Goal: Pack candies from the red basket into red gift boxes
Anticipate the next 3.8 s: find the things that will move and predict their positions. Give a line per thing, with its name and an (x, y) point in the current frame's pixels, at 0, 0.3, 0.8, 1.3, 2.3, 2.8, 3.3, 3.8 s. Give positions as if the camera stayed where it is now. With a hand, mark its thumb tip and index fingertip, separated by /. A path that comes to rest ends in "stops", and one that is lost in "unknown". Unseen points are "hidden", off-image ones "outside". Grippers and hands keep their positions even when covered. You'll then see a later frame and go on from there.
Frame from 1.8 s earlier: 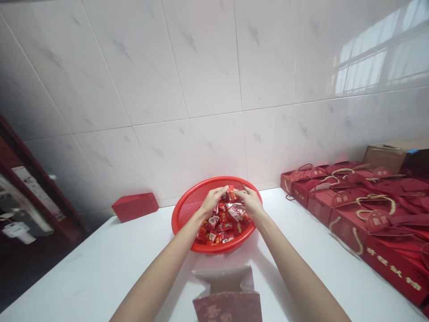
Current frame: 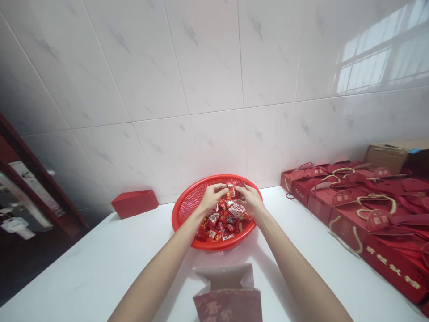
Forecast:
bunch of red wrapped candies: (232, 191) (232, 190) (234, 194) (240, 196) (239, 185) (238, 185) (234, 194) (234, 194)
left hand: (232, 190)/(231, 189) (229, 187)/(229, 185) (230, 186)/(231, 188) (229, 228)/(233, 219) (220, 187)/(219, 181) (211, 224)/(213, 224) (220, 232)/(225, 220) (217, 207)/(222, 202)
right hand: (231, 186)/(235, 187) (231, 187)/(235, 188) (228, 195)/(234, 191) (234, 191)/(239, 189) (235, 181)/(237, 179) (233, 181)/(234, 180) (230, 191)/(233, 189) (230, 190)/(234, 188)

